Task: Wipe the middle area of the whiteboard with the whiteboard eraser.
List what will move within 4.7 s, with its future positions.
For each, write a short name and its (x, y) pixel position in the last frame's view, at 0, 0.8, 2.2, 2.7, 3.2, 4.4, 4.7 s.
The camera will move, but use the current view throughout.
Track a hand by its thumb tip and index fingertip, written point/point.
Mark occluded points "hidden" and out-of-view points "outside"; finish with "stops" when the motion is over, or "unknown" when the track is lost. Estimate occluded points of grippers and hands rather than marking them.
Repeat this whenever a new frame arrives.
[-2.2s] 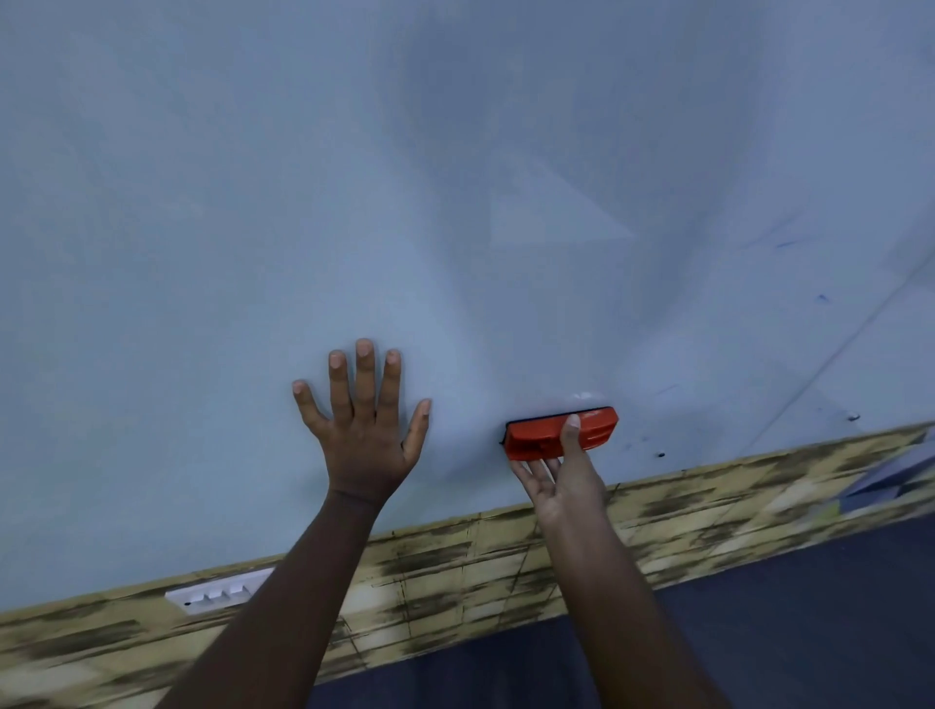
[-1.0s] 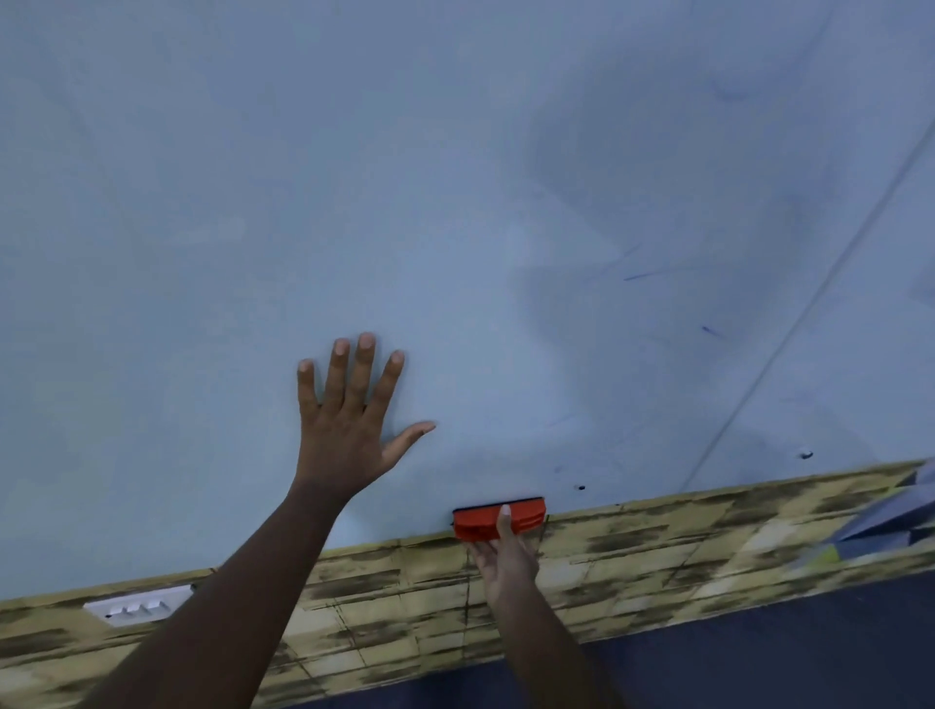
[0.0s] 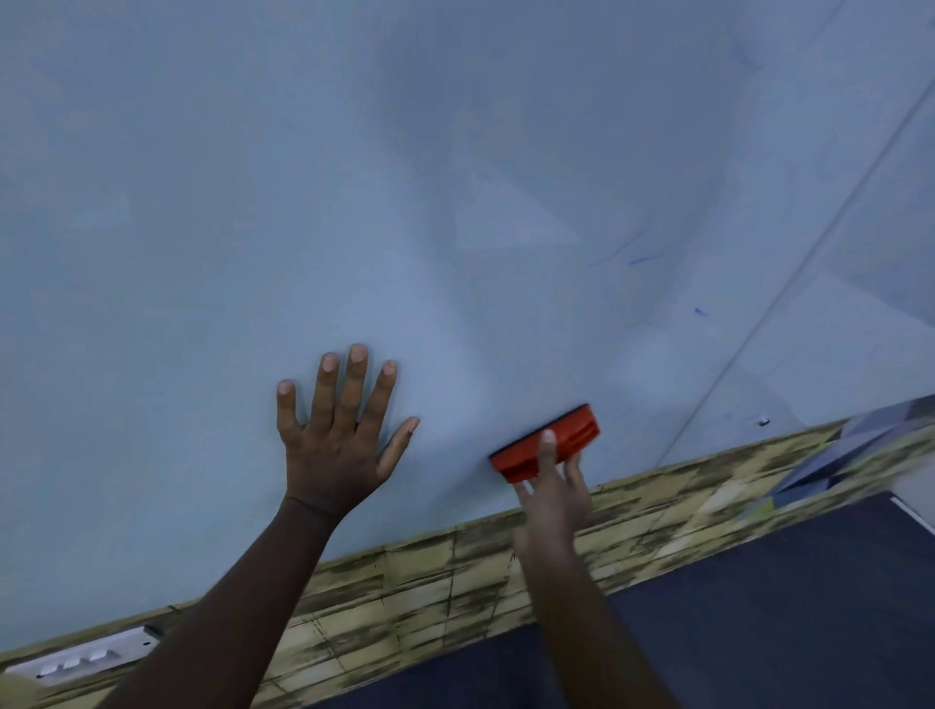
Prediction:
red whiteboard eraser: (544, 444) (500, 402) (596, 348) (707, 308) (682, 253) (532, 292) (558, 252)
left hand: (403, 407)/(369, 357) (402, 407)/(367, 361) (482, 400)/(463, 350) (439, 305)/(414, 239) (429, 269)/(389, 191) (441, 282)/(404, 206) (446, 292)/(412, 218)
right hand: (546, 439)/(567, 438) (486, 425)/(525, 376) (578, 364)/(617, 336) (708, 314)/(744, 305) (658, 263)/(713, 237) (511, 317)/(563, 253) (543, 269)/(605, 202)

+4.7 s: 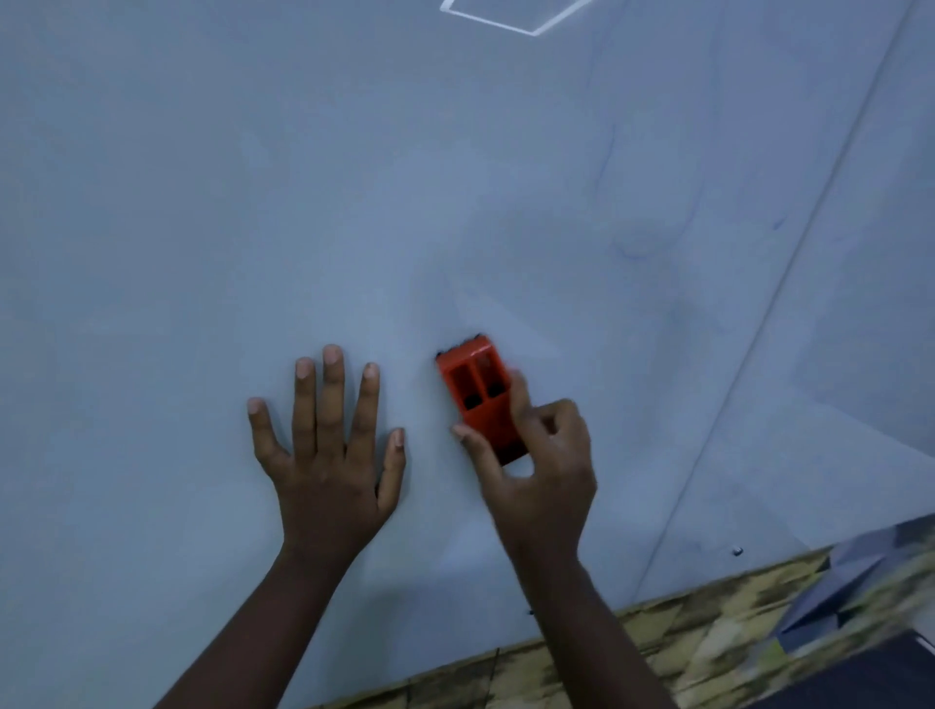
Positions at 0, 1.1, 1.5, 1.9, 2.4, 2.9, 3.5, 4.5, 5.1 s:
red whiteboard eraser: (484, 398) (758, 309) (550, 303) (757, 247) (699, 209) (727, 166) (554, 259) outside outside
left hand: (388, 427)/(354, 367) (463, 298)/(439, 227) (464, 298)/(438, 226) (461, 302)/(434, 231) (464, 305)/(436, 237) (464, 309)/(436, 239) (468, 307)/(440, 236) (397, 15)/outside (394, 11)/outside
right hand: (470, 414)/(524, 357) (752, 311)/(787, 292) (532, 330)/(569, 265) (741, 253)/(786, 218) (662, 235)/(705, 194) (708, 185)/(756, 127) (546, 294)/(570, 212) outside outside

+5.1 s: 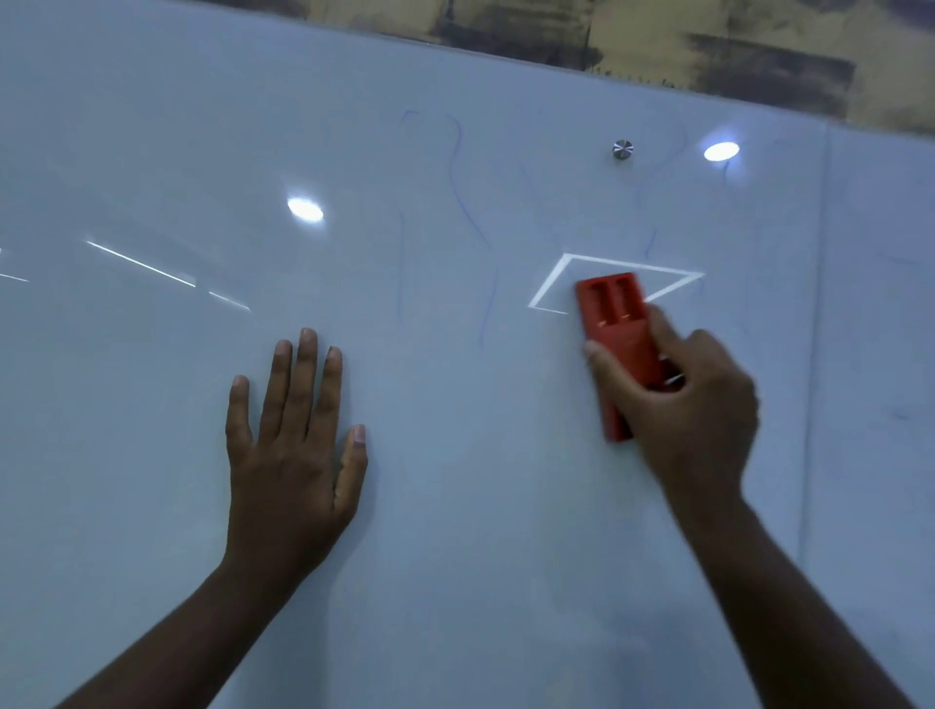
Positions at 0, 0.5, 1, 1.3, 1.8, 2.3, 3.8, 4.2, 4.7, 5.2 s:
red whiteboard eraser: (621, 345) (467, 349) (526, 281) (601, 244) (336, 287) (563, 161) (410, 125) (548, 181) (676, 209) (658, 226)
left hand: (344, 425)/(317, 353) (347, 429)/(318, 354) (310, 342)/(284, 275) (271, 280)/(248, 209) (263, 279)/(249, 208) (262, 283)/(250, 211) (304, 199)/(287, 136) (398, 203)/(385, 141) (523, 231)/(509, 165) (524, 234)/(510, 166)
right hand: (600, 348)/(653, 303) (432, 380)/(479, 328) (506, 303)/(550, 248) (569, 243)/(633, 196) (321, 311)/(362, 240) (525, 150)/(590, 107) (387, 134)/(436, 77) (528, 195)/(587, 145) (655, 204)/(713, 156) (641, 232)/(695, 182)

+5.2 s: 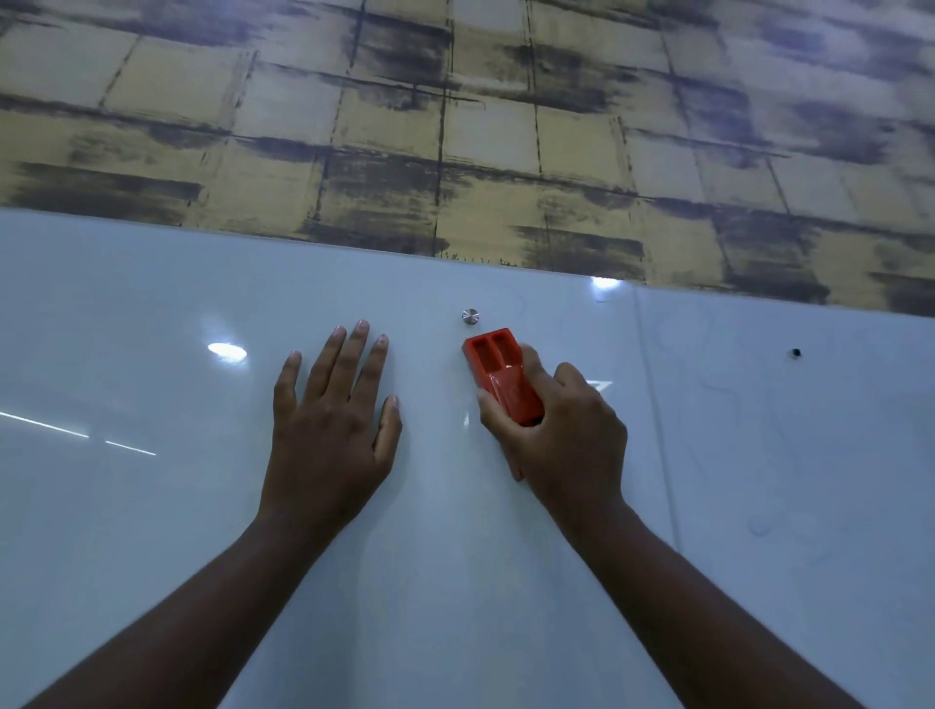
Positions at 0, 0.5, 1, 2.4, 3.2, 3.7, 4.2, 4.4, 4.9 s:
red whiteboard eraser: (503, 383) (475, 273) (639, 302) (625, 432) outside outside outside outside outside
left hand: (383, 399)/(368, 338) (384, 400)/(369, 338) (382, 402)/(368, 341) (403, 512)/(381, 440) (419, 613)/(395, 530) outside/(393, 616) outside outside outside
right hand: (486, 392)/(529, 343) (467, 282)/(498, 234) (624, 296)/(666, 281) (616, 450)/(653, 398) outside/(580, 666) outside outside outside outside

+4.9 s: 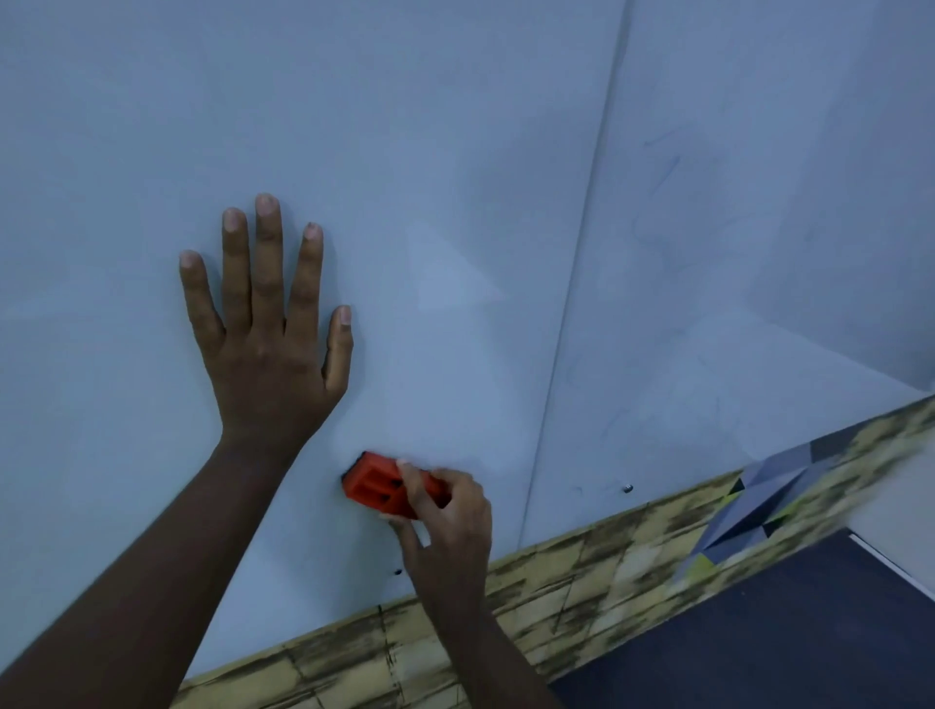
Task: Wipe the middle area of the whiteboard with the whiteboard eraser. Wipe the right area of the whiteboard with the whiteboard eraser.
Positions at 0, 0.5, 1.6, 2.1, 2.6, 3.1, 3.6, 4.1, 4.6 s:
red whiteboard eraser: (393, 487) (501, 509) (471, 540) (281, 619) (220, 651) (241, 614) (309, 614) (528, 556) (647, 514)
left hand: (325, 303)/(284, 227) (348, 361)/(321, 300) (227, 553)/(215, 504) (56, 663)/(25, 611) outside (15, 707)/outside outside (372, 685)/(371, 639) (445, 606)/(438, 558)
right hand: (398, 504)/(424, 453) (499, 504)/(514, 500) (468, 529)/(473, 538) (272, 614)/(274, 630) (219, 628)/(219, 653) (241, 603)/(247, 626) (306, 599)/(314, 612) (534, 549)/(529, 556) (645, 520)/(657, 484)

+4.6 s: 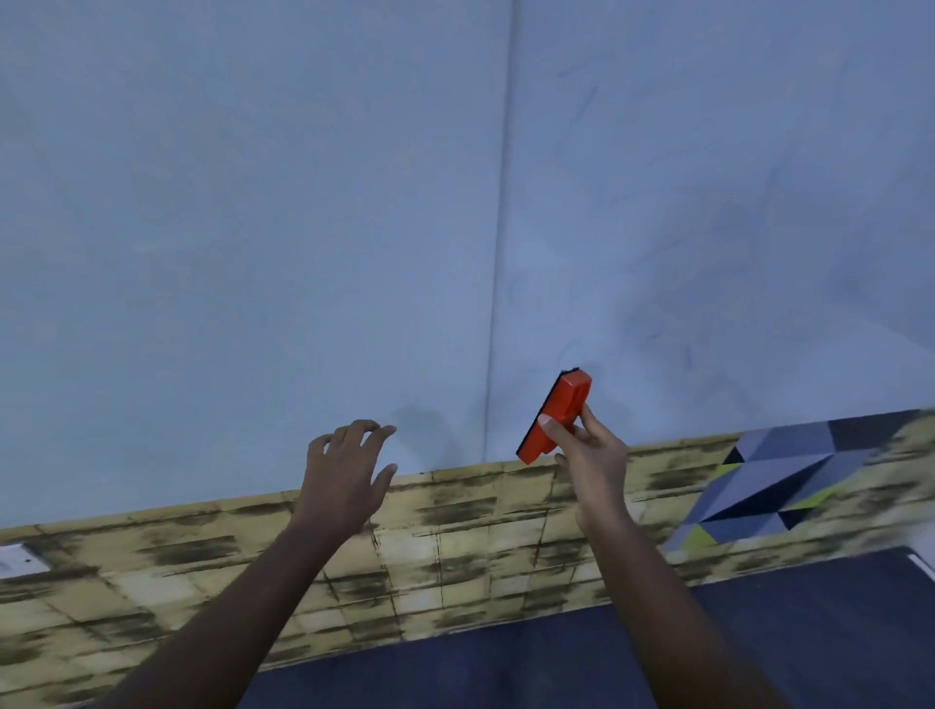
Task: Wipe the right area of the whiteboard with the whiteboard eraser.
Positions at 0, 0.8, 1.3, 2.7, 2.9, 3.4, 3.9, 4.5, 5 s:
red whiteboard eraser: (555, 415) (608, 74) outside outside outside outside outside outside outside
left hand: (384, 465)/(382, 427) (512, 53)/outside outside outside outside outside outside outside outside
right hand: (546, 416)/(575, 396) (586, 82)/(648, 16) outside outside outside outside outside outside outside

